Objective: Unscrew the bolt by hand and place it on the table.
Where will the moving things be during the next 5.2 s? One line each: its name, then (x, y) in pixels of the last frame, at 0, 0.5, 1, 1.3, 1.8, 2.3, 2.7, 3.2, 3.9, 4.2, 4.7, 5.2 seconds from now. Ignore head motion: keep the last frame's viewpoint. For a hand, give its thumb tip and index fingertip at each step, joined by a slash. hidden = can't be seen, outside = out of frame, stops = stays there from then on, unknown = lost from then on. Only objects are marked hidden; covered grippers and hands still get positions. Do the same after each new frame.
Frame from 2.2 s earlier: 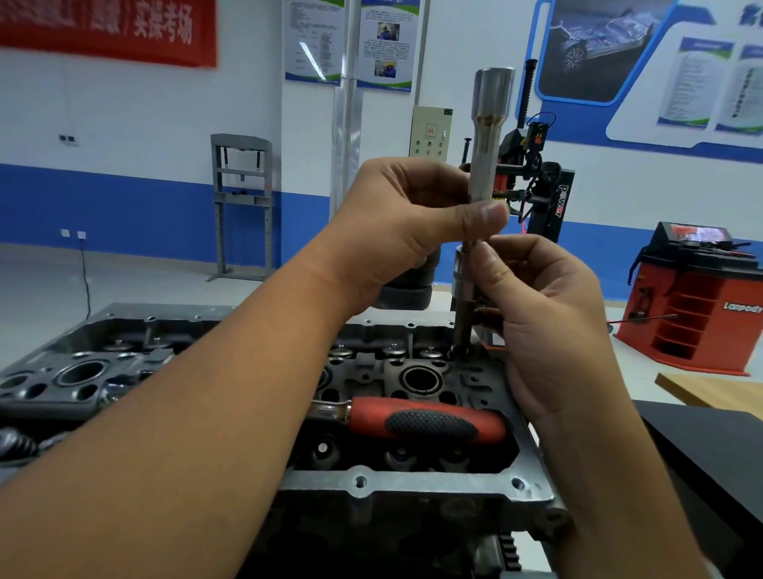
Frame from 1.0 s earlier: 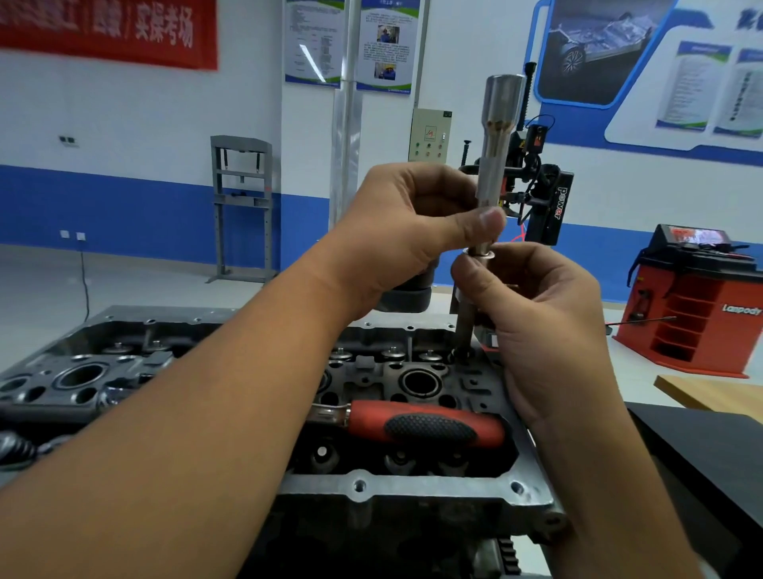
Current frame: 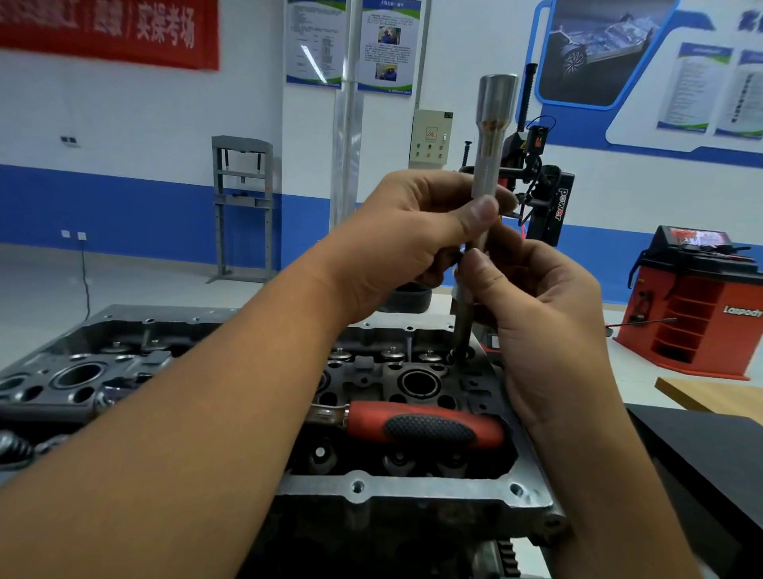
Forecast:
left hand: (480, 209)/(499, 211) (472, 205)/(490, 207) (470, 212)/(484, 211) (473, 198)/(489, 211) (472, 208)/(481, 215) (480, 225)/(473, 216) (482, 226)/(478, 214) (483, 219)/(478, 216) (476, 229)/(480, 210) (484, 211)/(487, 211) (479, 209)/(496, 208) (467, 209)/(488, 200)
right hand: (466, 252)/(469, 242) (475, 252)/(455, 242) (466, 252)/(466, 241) (476, 253)/(465, 236) (468, 248)/(459, 245) (477, 244)/(471, 254) (465, 257)/(467, 258) (466, 249)/(465, 253) (470, 243)/(461, 251) (464, 257)/(468, 257) (470, 253)/(456, 255) (472, 254)/(459, 253)

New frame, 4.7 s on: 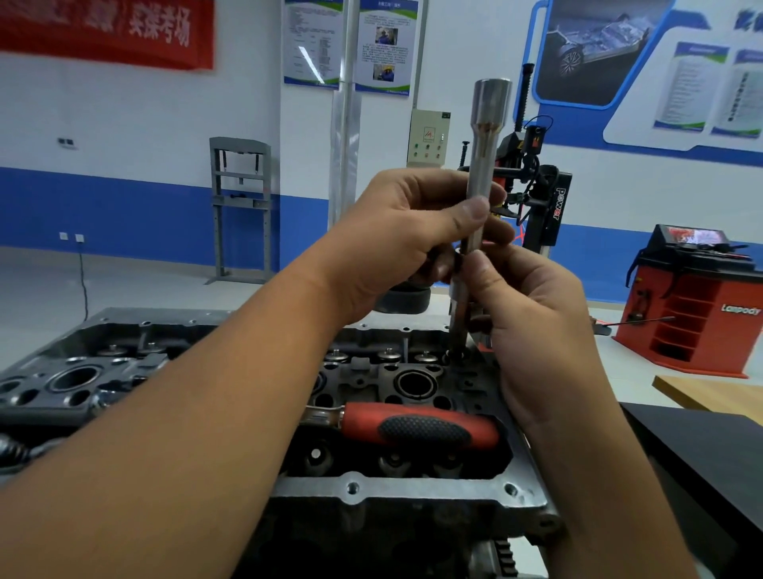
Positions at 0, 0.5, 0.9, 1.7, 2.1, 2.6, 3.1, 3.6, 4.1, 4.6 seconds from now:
left hand: (473, 210)/(490, 209) (461, 210)/(483, 202) (464, 206)/(485, 203) (467, 204)/(480, 208) (468, 207)/(484, 211) (474, 213)/(475, 213) (474, 229)/(469, 218) (475, 229)/(474, 218) (473, 214)/(483, 212) (462, 214)/(480, 211)
right hand: (465, 254)/(451, 256) (467, 255)/(454, 254) (470, 255)/(454, 254) (475, 249)/(454, 251) (480, 247)/(465, 241) (460, 252)/(463, 247) (454, 250)/(469, 254) (468, 252)/(470, 257) (458, 258)/(458, 251) (469, 255)/(458, 250)

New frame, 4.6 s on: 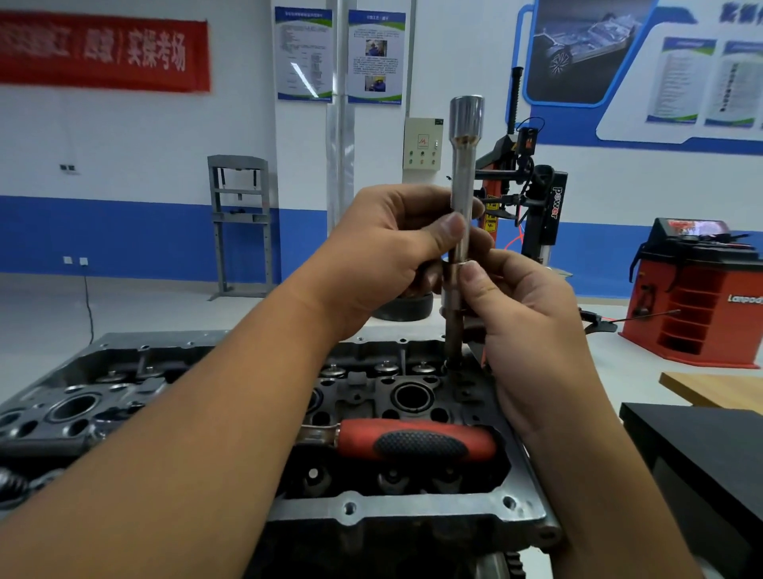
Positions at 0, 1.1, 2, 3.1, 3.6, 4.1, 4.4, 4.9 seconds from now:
silver socket extension bar with bit: (460, 233) (470, 234) (457, 235) (469, 233) (473, 232) (458, 234) (455, 233) (479, 233)
left hand: (450, 225)/(468, 221) (462, 231)/(462, 220) (452, 219)/(469, 222) (460, 240)/(456, 229) (461, 239)/(458, 225) (464, 230)/(462, 234) (462, 231)/(463, 233) (460, 245)/(463, 231)
right hand: (460, 265)/(448, 261) (453, 261)/(448, 277) (455, 265)/(442, 271) (441, 267)/(454, 273) (442, 275)/(460, 274) (451, 267)/(453, 275) (434, 282)/(453, 276) (443, 272)/(462, 275)

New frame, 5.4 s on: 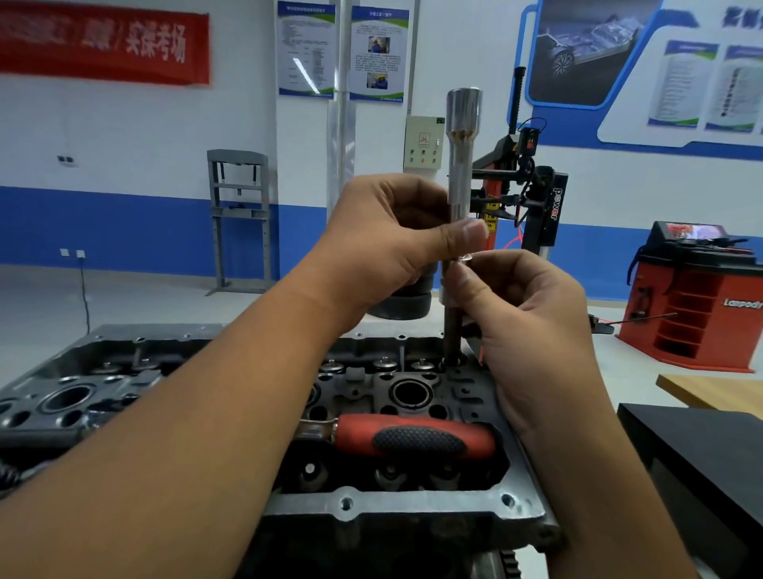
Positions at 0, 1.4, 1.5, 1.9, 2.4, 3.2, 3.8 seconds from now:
silver socket extension bar with bit: (459, 229) (488, 230) (483, 231) (486, 229) (484, 229) (479, 227) (493, 231)
left hand: (470, 233)/(456, 228) (484, 242)/(488, 231) (478, 232)/(498, 227) (490, 233)/(494, 236) (481, 229)/(500, 230) (501, 235)/(482, 232) (482, 259)/(493, 278)
right hand: (449, 265)/(460, 272) (432, 278)/(460, 277) (438, 280)/(455, 278) (452, 257)/(467, 277) (448, 255)/(455, 263) (500, 230)/(475, 242) (496, 189)/(460, 223)

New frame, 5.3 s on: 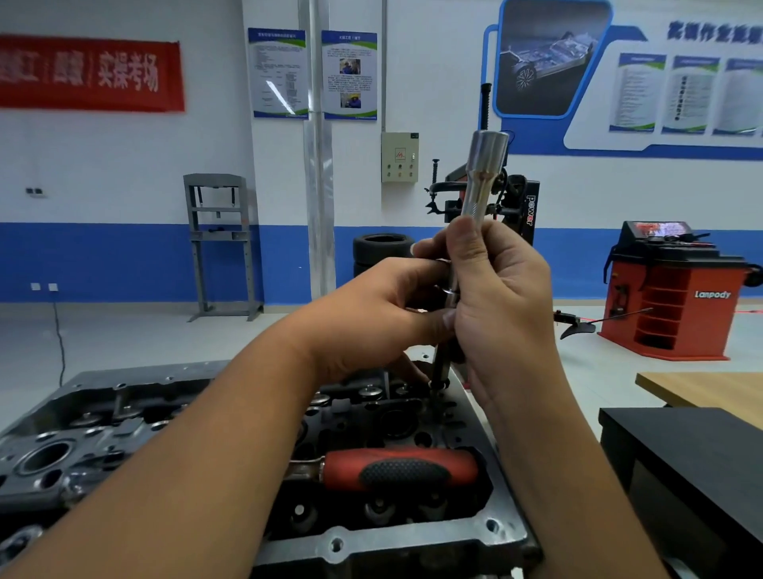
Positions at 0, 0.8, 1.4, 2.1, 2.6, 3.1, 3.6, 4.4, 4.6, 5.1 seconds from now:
silver socket extension bar with bit: (464, 261) (452, 260) (459, 262) (444, 262) (454, 262) (452, 262) (456, 262) (445, 264) (460, 262) (457, 261)
left hand: (460, 316)/(474, 297) (463, 333)/(469, 307) (466, 328)/(467, 308) (456, 314)/(459, 314) (460, 312)/(464, 308) (455, 305)/(464, 304) (456, 313)/(474, 301) (440, 345)/(457, 315) (455, 350)/(469, 311) (455, 346)/(461, 330)
right hand: (458, 217)/(431, 254) (437, 216)/(430, 250) (432, 230)/(442, 251) (423, 244)/(441, 258) (434, 239)/(433, 257) (441, 235)/(423, 255) (451, 236)/(423, 250) (445, 245)/(433, 265) (431, 245)/(438, 266) (439, 242)/(436, 263)

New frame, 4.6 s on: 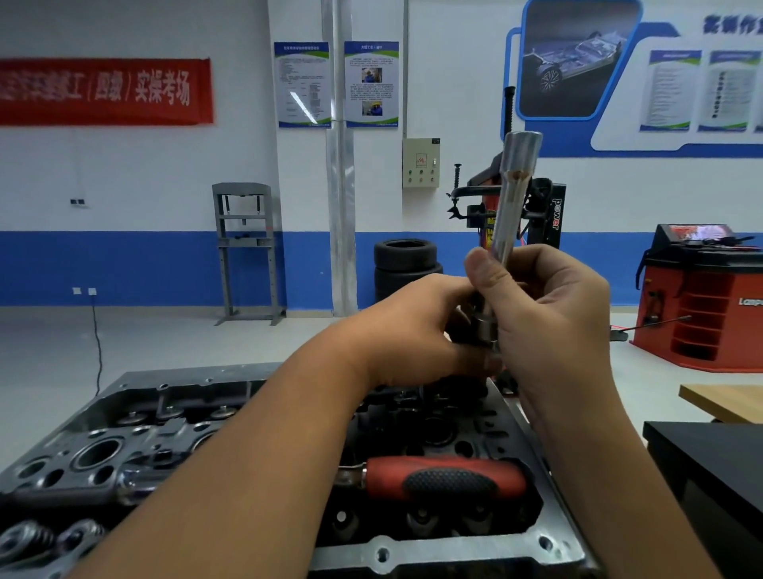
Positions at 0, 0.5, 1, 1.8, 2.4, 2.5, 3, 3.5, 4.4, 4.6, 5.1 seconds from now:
left hand: (494, 356)/(507, 317) (494, 353)/(499, 337) (487, 350)/(494, 333) (494, 353)/(500, 316) (489, 298)/(498, 308) (495, 304)/(496, 302) (491, 304)/(482, 294) (494, 316)/(484, 294) (494, 319)/(489, 306) (490, 325)/(496, 305) (491, 326)/(493, 329)
right hand: (470, 249)/(478, 270) (479, 246)/(475, 267) (495, 241)/(473, 269) (469, 252)/(471, 268) (486, 246)/(467, 267) (483, 248)/(473, 264) (494, 244)/(473, 263) (493, 247)/(478, 268) (486, 250)/(477, 265) (495, 247)/(469, 261) (469, 255)/(477, 265)

